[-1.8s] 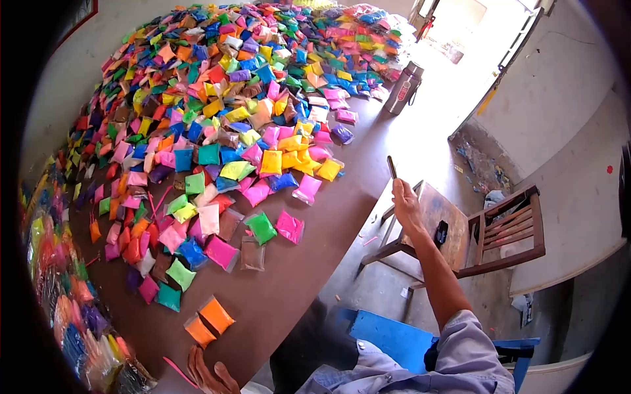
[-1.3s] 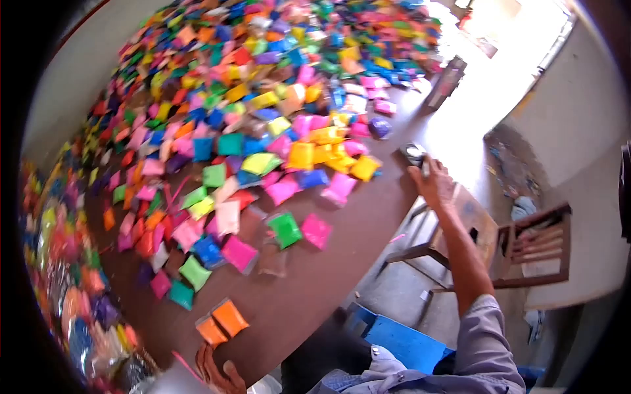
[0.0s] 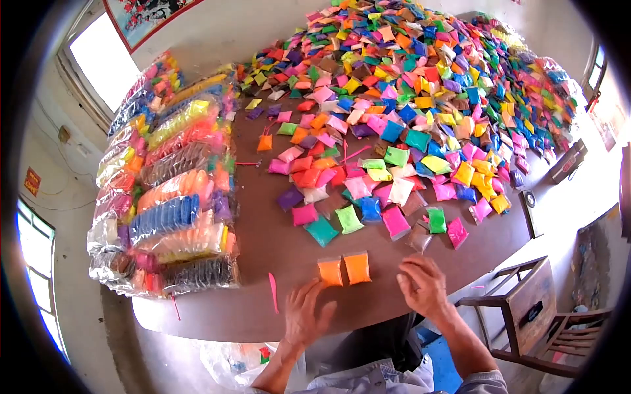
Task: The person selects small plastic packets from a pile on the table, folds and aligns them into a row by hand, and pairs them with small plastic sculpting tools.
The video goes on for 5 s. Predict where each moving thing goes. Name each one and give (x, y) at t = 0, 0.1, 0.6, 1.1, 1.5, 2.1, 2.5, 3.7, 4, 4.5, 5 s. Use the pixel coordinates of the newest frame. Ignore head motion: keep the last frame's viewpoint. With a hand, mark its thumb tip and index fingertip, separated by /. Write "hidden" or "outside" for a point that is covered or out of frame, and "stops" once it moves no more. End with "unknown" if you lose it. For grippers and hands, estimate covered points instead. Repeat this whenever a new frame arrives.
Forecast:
orange clay packet: (324, 164) (324, 164) (324, 164) (326, 161) (345, 157) (396, 289) (390, 300) (383, 299) (385, 294) (384, 303) (385, 301)
left hand: (332, 302)/(321, 283) (327, 297)/(317, 279) (319, 190)/(308, 175) (326, 164)/(318, 158) (342, 159)/(337, 152) (389, 297)/(389, 291) (380, 299)/(381, 294) (368, 293)/(371, 291) (374, 296)/(374, 291) (376, 295)/(375, 295) (385, 300)/(378, 304)
right hand: (403, 276)/(404, 268) (394, 277)/(395, 267) (393, 275)/(394, 264) (395, 274)/(395, 264) (397, 274)/(399, 263) (399, 289)/(393, 284) (394, 294)/(391, 293) (386, 303)/(391, 302) (389, 298)/(390, 296) (387, 298)/(386, 295) (395, 289)/(394, 286)

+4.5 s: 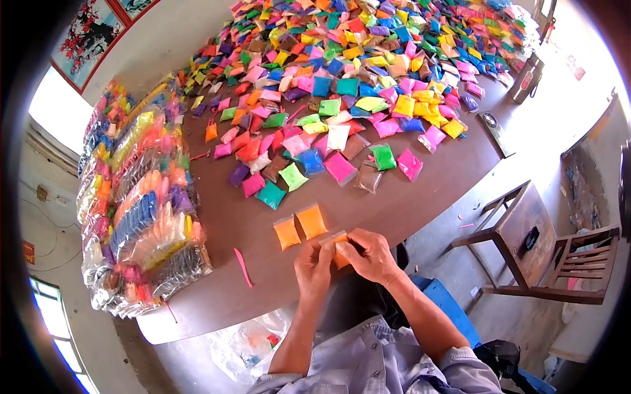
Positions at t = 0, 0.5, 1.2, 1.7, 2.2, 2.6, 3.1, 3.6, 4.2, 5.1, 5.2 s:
orange clay packet: (339, 249) (340, 247) (338, 244) (339, 249) (340, 256) (342, 255) (342, 253) (340, 248) (343, 242) (335, 303) (335, 306)
left hand: (329, 243)/(331, 244) (342, 247)/(338, 253) (342, 249)/(340, 247) (335, 244)/(337, 244) (333, 247)/(334, 246) (333, 243)/(336, 246) (340, 248)/(340, 253) (342, 248)/(340, 251) (347, 252)/(345, 246) (328, 297)/(329, 294) (327, 299)/(328, 296)
right hand: (344, 244)/(344, 242) (349, 233)/(348, 231) (345, 230)/(346, 235) (345, 233)/(348, 239) (343, 240)/(345, 243) (344, 238)/(345, 240) (348, 233)/(348, 238) (348, 230)/(348, 236) (351, 229)/(351, 234) (338, 289)/(332, 288) (338, 292)/(332, 292)

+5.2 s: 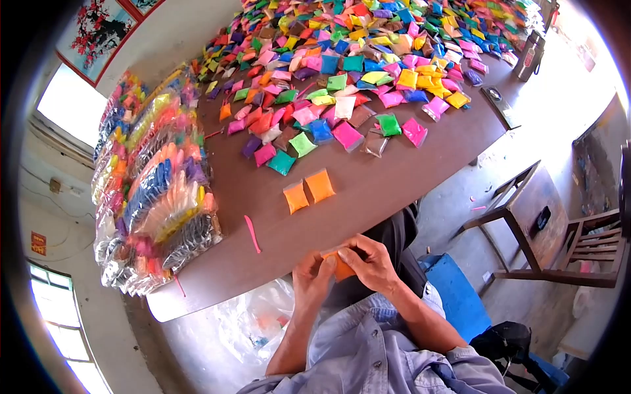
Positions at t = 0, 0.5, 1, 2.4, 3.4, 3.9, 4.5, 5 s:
orange clay packet: (339, 264) (337, 274) (341, 267) (350, 257) (346, 263) (348, 252) (361, 180) (358, 186)
left hand: (332, 258)/(333, 256) (324, 261)/(327, 264) (328, 258)/(332, 258) (337, 257)/(337, 258) (335, 257)/(333, 257) (329, 253)/(331, 256) (258, 235)/(253, 236) (255, 236)/(252, 237)
right hand: (343, 249)/(337, 250) (335, 262)/(334, 257) (336, 267)/(342, 250) (351, 262)/(349, 255) (344, 268)/(344, 262) (350, 253)/(350, 248) (362, 188)/(366, 174) (359, 204)/(361, 189)

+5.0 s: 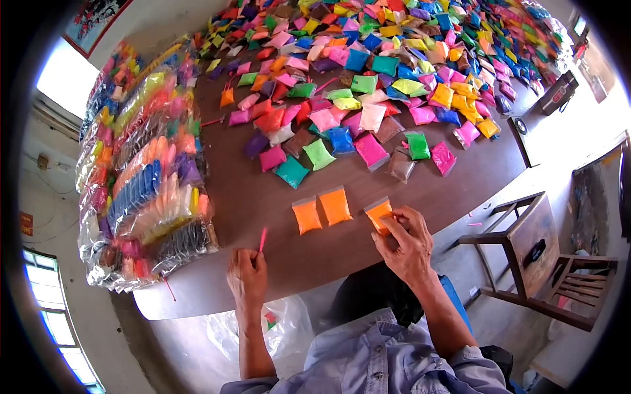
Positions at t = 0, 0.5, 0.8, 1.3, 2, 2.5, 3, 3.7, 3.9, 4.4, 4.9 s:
orange clay packet: (381, 216) (382, 215) (378, 213) (362, 225) (366, 225) (367, 225) (369, 233) stops
orange clay packet: (307, 216) (301, 209) (287, 218) (267, 234) stops
orange clay packet: (335, 206) (338, 206) (321, 210) (291, 220) stops
pink plastic sculpting tool: (262, 243) (354, 193) (342, 200) (352, 209) (368, 224) (355, 226) (342, 228) (356, 249) (354, 250) (352, 250) (332, 244)
left hand: (258, 254)/(255, 256) (344, 204)/(346, 196) (331, 211)/(332, 203) (344, 236)/(346, 231) (370, 228)/(370, 224) (349, 229)/(348, 229) (342, 243)/(334, 240) (361, 264)/(355, 262) (356, 267)/(350, 263) (353, 265)/(355, 257) (334, 255)/(337, 242)
right hand: (379, 235)/(384, 221) (382, 233)/(388, 218) (377, 233)/(383, 218) (368, 242)/(371, 231) (376, 243)/(377, 236) (375, 246)/(379, 235) (406, 246)/(412, 233) (416, 270)/(415, 267) (412, 270)/(410, 266) (403, 254)/(391, 260) (417, 273)/(418, 260)

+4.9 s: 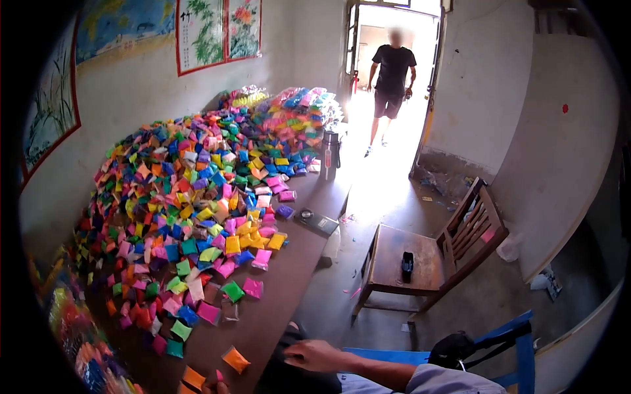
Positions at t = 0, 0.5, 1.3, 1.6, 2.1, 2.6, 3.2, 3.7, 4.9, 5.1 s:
pink plastic sculpting tool: (219, 377) (218, 369) (233, 352) (227, 347) (222, 351) (221, 352) (221, 366) hidden (233, 358) (233, 357)
left hand: (222, 382)/(218, 374) (214, 374)/(211, 372) (230, 354)/(228, 354) (223, 348)/(222, 348) (219, 355)/(218, 356) (218, 355)/(218, 357) (221, 370)/(221, 370) (223, 367)/(221, 367) (228, 362)/(227, 363) (245, 368)/(243, 366)
right hand: (289, 364)/(288, 356) (241, 373)/(232, 366) (243, 368)/(237, 364) (243, 367)/(238, 363) (243, 365)/(235, 361) (241, 360)/(234, 355) (240, 360)/(233, 353) (238, 360)/(234, 350) (257, 359)/(257, 357) (259, 358)/(260, 355)

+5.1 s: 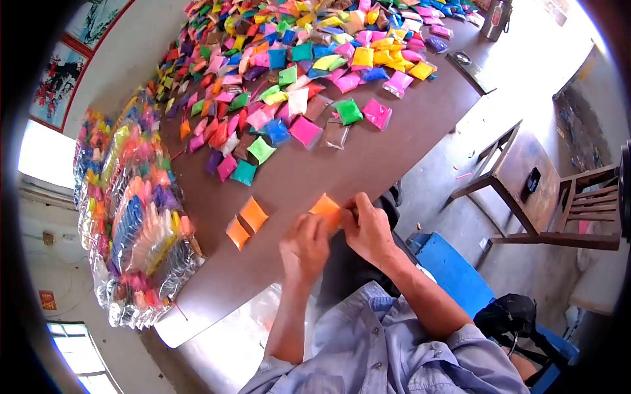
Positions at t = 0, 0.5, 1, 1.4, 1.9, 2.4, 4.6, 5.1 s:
pink plastic sculpting tool: (314, 200) (318, 198) (322, 195) (313, 204) (325, 205) (338, 206) hidden (303, 218)
left hand: (323, 220)/(322, 217) (319, 211)/(318, 212) (316, 202)/(315, 202) (309, 211)/(308, 211) (316, 215)/(314, 217) (329, 213)/(326, 210) unknown

